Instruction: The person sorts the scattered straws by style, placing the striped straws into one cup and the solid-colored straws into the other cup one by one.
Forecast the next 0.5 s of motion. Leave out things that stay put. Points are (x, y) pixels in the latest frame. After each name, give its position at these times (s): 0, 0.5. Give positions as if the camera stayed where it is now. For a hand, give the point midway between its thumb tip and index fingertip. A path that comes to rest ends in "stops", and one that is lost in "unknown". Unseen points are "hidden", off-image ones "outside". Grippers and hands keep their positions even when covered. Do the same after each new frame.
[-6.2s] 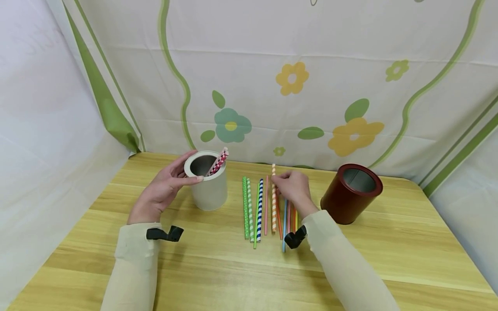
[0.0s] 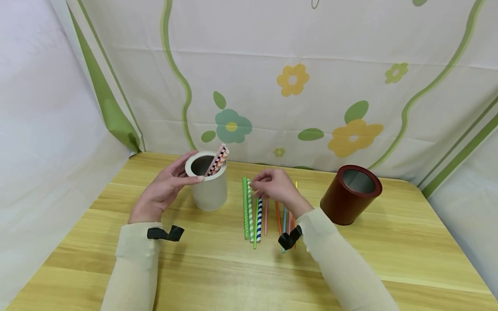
right hand: (252, 185) (260, 193)

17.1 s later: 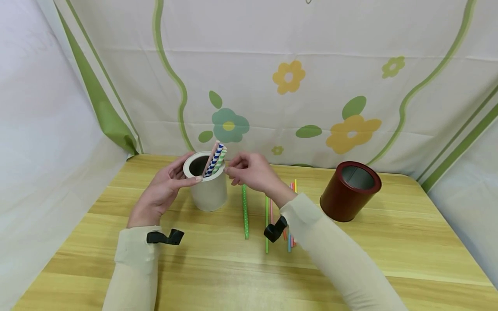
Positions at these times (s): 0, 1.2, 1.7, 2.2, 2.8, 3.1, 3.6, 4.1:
green polka-dot straw: (245, 207) (245, 208) (245, 208) (249, 205) (252, 197) (255, 189) (266, 170) (270, 154)
right hand: (226, 171) (243, 195) (242, 199) (243, 195) (251, 184) (258, 177) (271, 159) (277, 143)

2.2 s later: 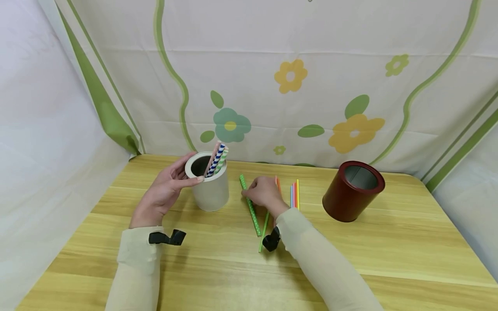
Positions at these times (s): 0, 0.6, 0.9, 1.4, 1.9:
green polka-dot straw: (251, 206) (254, 197) (257, 189) (267, 170) (272, 154)
right hand: (245, 195) (253, 184) (259, 177) (273, 159) (279, 142)

